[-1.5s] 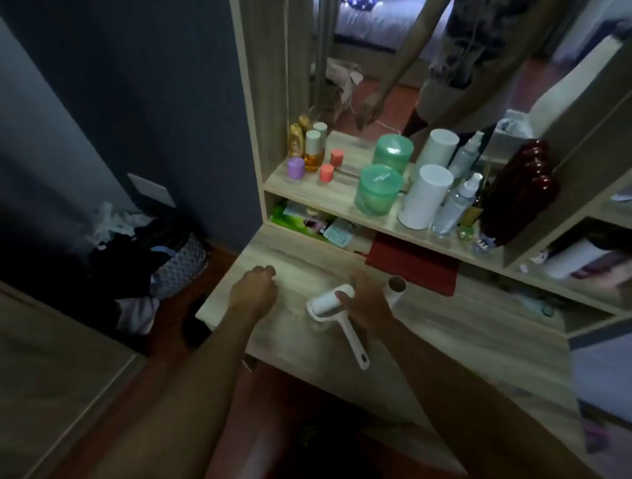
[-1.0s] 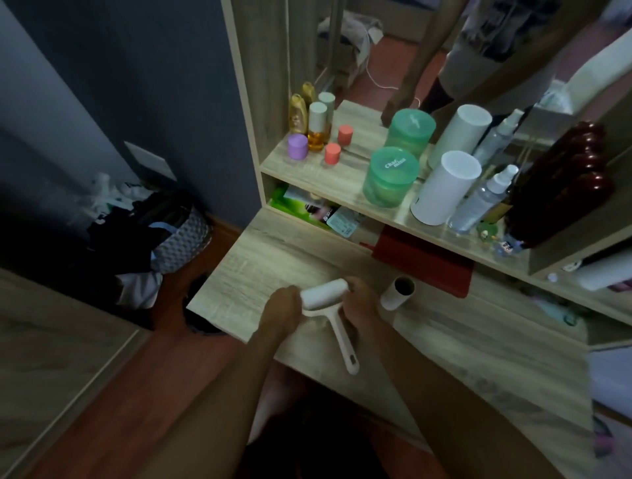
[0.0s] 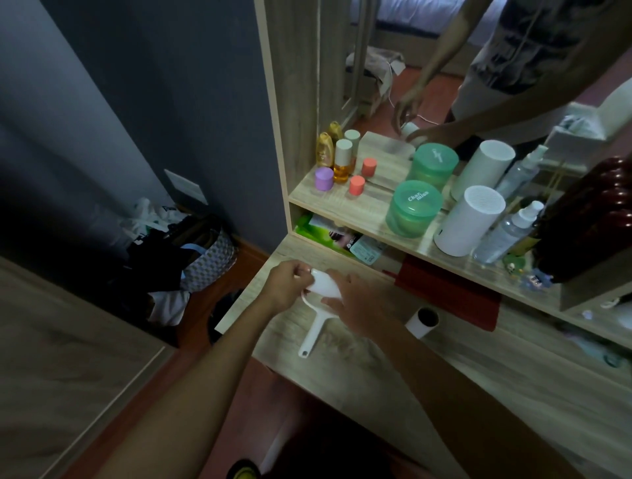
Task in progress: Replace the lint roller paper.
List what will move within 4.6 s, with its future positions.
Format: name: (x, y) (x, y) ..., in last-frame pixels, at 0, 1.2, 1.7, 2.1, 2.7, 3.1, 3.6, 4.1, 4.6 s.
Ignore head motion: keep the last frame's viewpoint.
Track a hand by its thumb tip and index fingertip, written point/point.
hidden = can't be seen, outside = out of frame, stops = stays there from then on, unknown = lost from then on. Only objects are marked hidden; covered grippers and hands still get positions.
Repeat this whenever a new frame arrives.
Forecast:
white lint roller handle: (320, 318) (307, 298) (304, 296) (302, 297) (307, 292) (305, 283) (294, 294) (296, 304) (325, 301)
white lint paper roll: (325, 284) (332, 267) (330, 275) (331, 273) (337, 272) (338, 269) (348, 268) (361, 271) (370, 283)
left hand: (309, 277)/(311, 276) (308, 240)/(320, 248) (313, 243)/(319, 262) (316, 244)/(319, 267) (330, 239)/(328, 268) (332, 236)/(330, 260) (316, 247)/(321, 266) (293, 261)/(300, 277) (304, 266)/(292, 271)
right hand: (324, 295)/(330, 267) (330, 256)/(334, 269) (309, 264)/(319, 264) (316, 253)/(321, 260) (328, 260)/(335, 254) (332, 257)/(339, 252) (343, 242)/(346, 257) (359, 249)/(363, 259) (369, 261)/(375, 265)

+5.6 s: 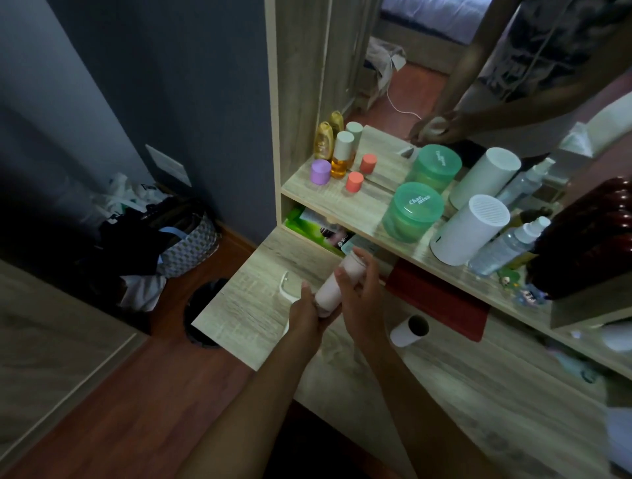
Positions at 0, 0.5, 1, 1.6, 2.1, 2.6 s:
white lint paper roll: (339, 283) (367, 286) (371, 296) (345, 307) (339, 313) (352, 318)
round white end cap: (321, 310) hidden hidden (326, 334) (326, 334) hidden
left hand: (308, 284)/(332, 294) (334, 311)/(329, 329) (341, 329)/(326, 312) (343, 305)/(334, 290) (347, 315)/(337, 290) (368, 324)/(362, 296)
right hand: (338, 268)/(353, 248) (373, 270)/(388, 258) (377, 284)/(390, 271) (357, 298)/(352, 301) (353, 310)/(339, 315) (356, 318)/(345, 317)

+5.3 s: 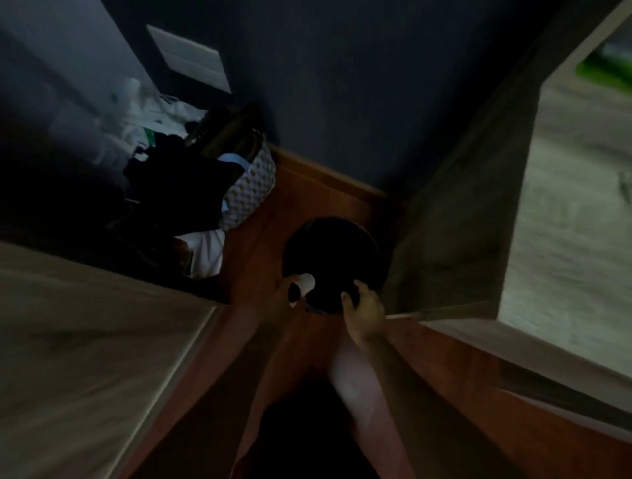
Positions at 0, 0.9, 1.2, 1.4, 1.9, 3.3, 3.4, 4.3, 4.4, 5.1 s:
right hand: (345, 292)/(357, 279) (341, 285)/(356, 272) (331, 282)/(347, 264) (309, 261)/(331, 233) outside outside outside outside outside outside

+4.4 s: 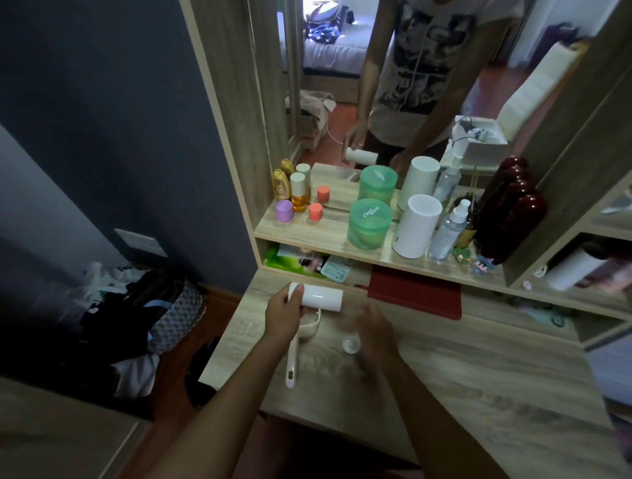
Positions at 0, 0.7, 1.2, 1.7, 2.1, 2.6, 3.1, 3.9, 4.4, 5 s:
white lint roller handle: (294, 345) (294, 345) (294, 345) (294, 345) (294, 345) (308, 350) (294, 338) (280, 319) (266, 318) (269, 323)
white lint paper roll: (318, 297) (306, 310) (308, 309) (291, 322) (262, 314) (243, 316) (239, 316) (248, 308) (228, 315) (242, 305)
round white end cap: (292, 292) (280, 310) (280, 309) hidden hidden hidden hidden hidden hidden hidden
round white end cap: (352, 345) (340, 315) (332, 307) hidden hidden hidden hidden hidden hidden hidden
left hand: (299, 286)/(305, 288) (285, 303)/(289, 307) (290, 301)/(290, 306) (286, 306)/(298, 303) (260, 290)/(271, 295) (241, 293)/(250, 296) (238, 294)/(249, 297) (244, 288)/(259, 287) (225, 294)/(242, 294) (242, 284)/(255, 286)
right hand: (360, 312)/(360, 309) (333, 319)/(332, 310) (320, 315)/(332, 291) (302, 313)/(303, 298) (299, 318)/(309, 302) (302, 345)/(320, 337) (261, 353)/(285, 306) (241, 352)/(276, 280) (260, 287)/(248, 286) (266, 283)/(268, 287)

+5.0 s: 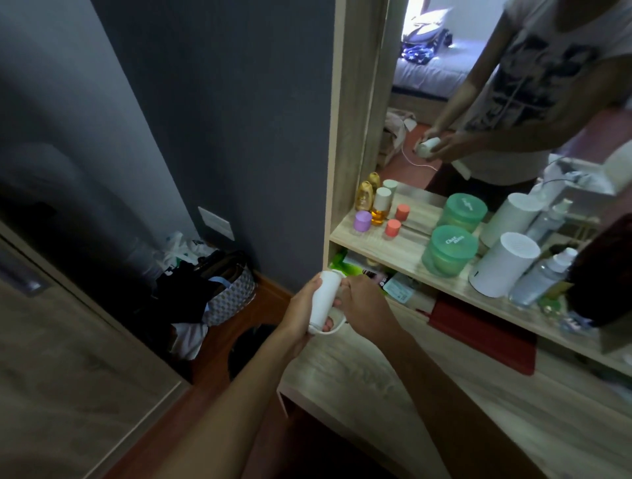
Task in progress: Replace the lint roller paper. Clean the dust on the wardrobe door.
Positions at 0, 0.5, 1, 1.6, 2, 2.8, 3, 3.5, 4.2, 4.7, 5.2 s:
white lint roller handle: (341, 324) (361, 319) (371, 316) (381, 319) (384, 322) (390, 325) (390, 324) (393, 319) (392, 318) (341, 277) (130, 169)
white lint paper roll: (324, 300) (338, 303) (340, 295) (343, 297) (346, 298) (347, 298) (346, 298) (346, 294) (346, 296) (326, 250) (190, 147)
left hand: (322, 281)/(330, 286) (342, 277)/(351, 283) (342, 267)/(352, 261) (352, 268)/(359, 268) (355, 266)/(363, 269) (350, 266)/(361, 267) (349, 267)/(359, 268) (358, 274)/(362, 258) (361, 279)/(361, 261) (322, 233)/(322, 221) (60, 187)/(66, 166)
right hand: (346, 286)/(344, 290) (366, 283)/(368, 269) (370, 276)/(357, 266) (367, 272)/(357, 265) (369, 270)/(360, 266) (368, 267)/(363, 265) (365, 267)/(360, 266) (372, 268)/(366, 260) (370, 270)/(363, 267) (332, 292)/(337, 301) (202, 201)/(211, 222)

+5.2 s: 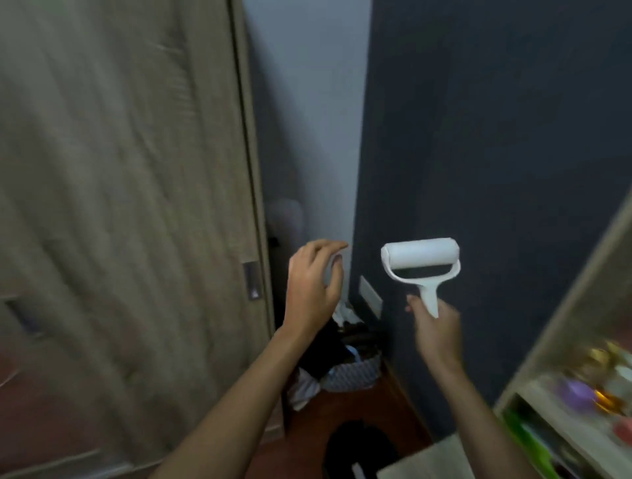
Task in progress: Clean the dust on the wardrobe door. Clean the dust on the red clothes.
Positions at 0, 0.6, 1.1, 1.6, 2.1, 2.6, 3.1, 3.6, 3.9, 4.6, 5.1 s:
white lint roller handle: (428, 288) (275, 232) (267, 241) (268, 234) (231, 232) (166, 230) (127, 258) (108, 259) (105, 261) (91, 241) (169, 201)
white lint paper roll: (421, 253) (269, 203) (261, 217) (265, 211) (224, 209) (158, 212) (112, 247) (90, 252) (86, 253) (67, 227) (154, 185)
wooden sliding wardrobe door: (133, 237) (117, 198) (153, 215) (156, 217) (97, 227) outside outside outside outside outside outside
left hand: (336, 259)/(344, 245) (229, 256)/(229, 224) (240, 266)/(238, 237) (240, 266)/(233, 237) (190, 276)/(178, 247) (122, 254)/(74, 236) (51, 271)/outside (16, 275)/outside outside (10, 258)/outside (143, 229)/(135, 226)
right hand: (411, 299)/(411, 320) (263, 235)/(267, 252) (260, 248)/(264, 255) (256, 238)/(258, 248) (218, 239)/(221, 248) (161, 237)/(162, 238) (126, 267)/(119, 262) (105, 270)/(107, 270) (104, 272)/(104, 272) (86, 253)/(83, 250) (162, 207)/(163, 214)

